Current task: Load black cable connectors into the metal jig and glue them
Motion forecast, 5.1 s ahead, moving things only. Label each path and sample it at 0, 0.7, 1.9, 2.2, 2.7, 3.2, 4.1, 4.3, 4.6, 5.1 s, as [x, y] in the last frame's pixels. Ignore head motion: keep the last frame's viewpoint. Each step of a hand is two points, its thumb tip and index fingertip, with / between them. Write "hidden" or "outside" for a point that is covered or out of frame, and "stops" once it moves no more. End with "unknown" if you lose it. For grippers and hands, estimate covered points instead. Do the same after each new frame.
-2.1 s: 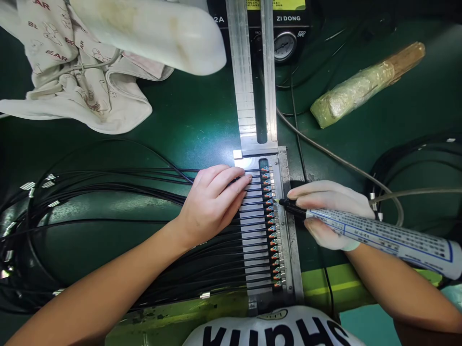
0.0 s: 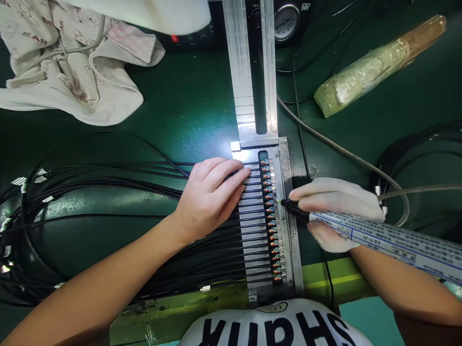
black glue syringe with white label: [396, 242] [394, 237] [395, 239] [401, 239] [433, 181] [432, 165] [336, 193] [331, 193] [328, 192] [336, 192]
black cable with metal connector: hidden hidden hidden hidden hidden [256, 211] [254, 227] [252, 227] [256, 223] [257, 222]
left hand: [239, 189]/[253, 173] [239, 189]/[252, 174] [239, 190]/[254, 173] [239, 188]/[253, 174] [229, 209]/[235, 212] [232, 225]/[244, 217] [235, 234]/[249, 229] [234, 236]/[248, 233] [238, 226]/[252, 220] [240, 225]/[252, 219]
right hand: [300, 223]/[300, 210] [300, 218]/[299, 206] [301, 222]/[300, 210] [304, 222]/[303, 209] [378, 174]/[352, 172] [374, 186]/[338, 185] [285, 229]/[279, 219] [281, 227]/[276, 220] [281, 228]/[275, 221] [286, 238]/[279, 230]

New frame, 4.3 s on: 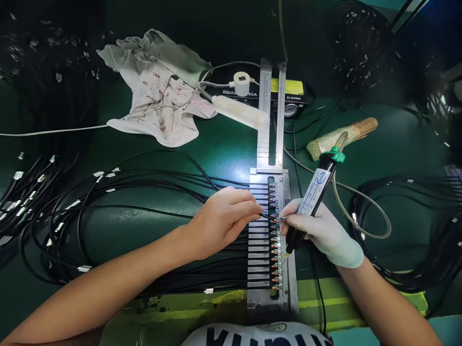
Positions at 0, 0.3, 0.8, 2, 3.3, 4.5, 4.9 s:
black glue syringe with white label: [313, 198] [311, 197] [314, 196] [313, 194] [318, 197] [313, 197] [318, 190]
black cable with metal connector: [266, 215] [268, 214] [269, 212] [271, 210] [275, 219] [271, 221] [266, 216]
left hand: [257, 216]/[264, 216] [258, 213]/[266, 210] [259, 213]/[266, 210] [259, 210]/[267, 208] [257, 227]/[277, 224] [263, 226]/[275, 222] [264, 219]/[271, 218]
right hand: [283, 216]/[279, 217] [284, 217]/[279, 218] [286, 220]/[282, 221] [285, 213]/[280, 218] [284, 219]/[282, 223] [282, 219]/[280, 222] [297, 206]/[293, 212]

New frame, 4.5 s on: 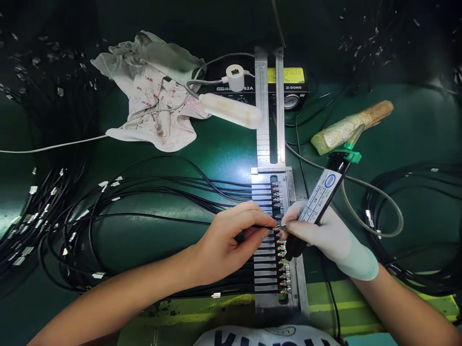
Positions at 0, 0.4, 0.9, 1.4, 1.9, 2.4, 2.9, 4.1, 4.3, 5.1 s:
black glue syringe with white label: [320, 199] [325, 190] [318, 190] [317, 191] [317, 190] [318, 191] [319, 190] [328, 194] [329, 195] [377, 213]
black cable with metal connector: [273, 227] [269, 222] [266, 223] [265, 226] [266, 226] [265, 226] [266, 219] [220, 157] [229, 154] [251, 149]
left hand: [265, 233]/[278, 229] [266, 226]/[273, 224] [269, 227]/[266, 225] [267, 226]/[264, 231] [266, 228]/[262, 231] [266, 227]/[264, 230] [267, 222]/[262, 221] [222, 142]/[214, 146] [228, 145]/[219, 147] [266, 252]/[274, 235]
right hand: [285, 225]/[284, 228] [301, 209]/[298, 215] [297, 210]/[294, 217] [296, 210]/[292, 217] [296, 210]/[292, 218] [296, 210]/[292, 217] [297, 210]/[293, 218] [305, 209]/[299, 217] [307, 208]/[301, 218] [337, 214]/[322, 206]

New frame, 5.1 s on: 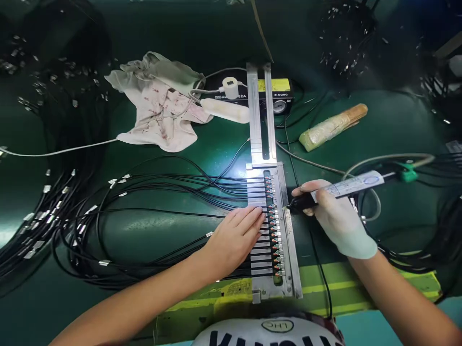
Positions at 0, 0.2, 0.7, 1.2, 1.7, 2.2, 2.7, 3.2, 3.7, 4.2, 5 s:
black glue syringe with white label: [346, 187] [359, 211] [346, 232] [341, 229] [341, 227] [341, 228] [341, 228] [342, 228] [341, 226] [340, 224] [338, 220]
right hand: [316, 192]/[305, 188] [306, 207]/[306, 199] [293, 220]/[293, 209] [290, 217]/[290, 207] [289, 217]/[290, 206] [291, 217]/[289, 207] [291, 219]/[290, 207] [290, 218]/[291, 208] [291, 218]/[290, 206] [290, 217]/[290, 205] [290, 215]/[290, 201]

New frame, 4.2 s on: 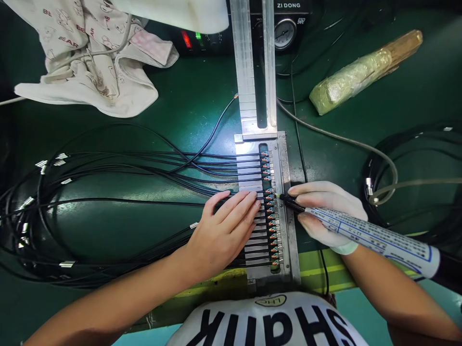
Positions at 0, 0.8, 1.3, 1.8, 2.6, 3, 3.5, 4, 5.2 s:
black glue syringe with white label: [380, 240] [378, 236] [380, 238] [382, 238] [383, 247] [384, 248] [387, 251] [384, 248] [384, 247]
left hand: [252, 223]/[262, 206] [252, 222]/[262, 206] [252, 222]/[263, 206] [252, 222]/[263, 206] [251, 225]/[264, 213] stops
right hand: [297, 216]/[298, 202] [296, 213]/[299, 198] [296, 215]/[300, 200] [296, 216]/[299, 201] [298, 223]/[298, 209] [298, 223]/[299, 211] stops

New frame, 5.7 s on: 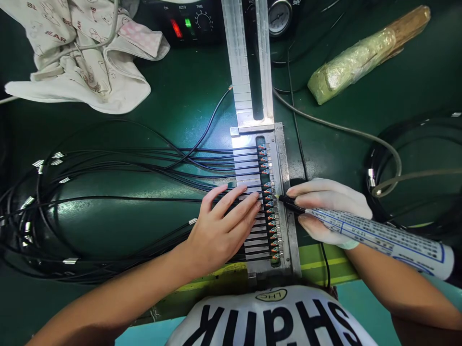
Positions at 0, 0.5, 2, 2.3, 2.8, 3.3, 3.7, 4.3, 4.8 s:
black glue syringe with white label: [387, 239] [395, 251] [388, 246] [386, 245] [386, 242] [385, 240] [391, 253] [385, 250] [386, 253]
left hand: [251, 220]/[263, 207] [253, 223]/[265, 211] [255, 225]/[266, 213] [255, 225]/[266, 213] [254, 225]/[267, 215] [255, 225]/[266, 214] [253, 231]/[265, 222] stops
right hand: [297, 218]/[297, 205] [300, 230]/[301, 216] [297, 226]/[297, 215] [296, 226]/[297, 215] [296, 224]/[295, 211] [296, 221]/[295, 208] [299, 235]/[300, 222] stops

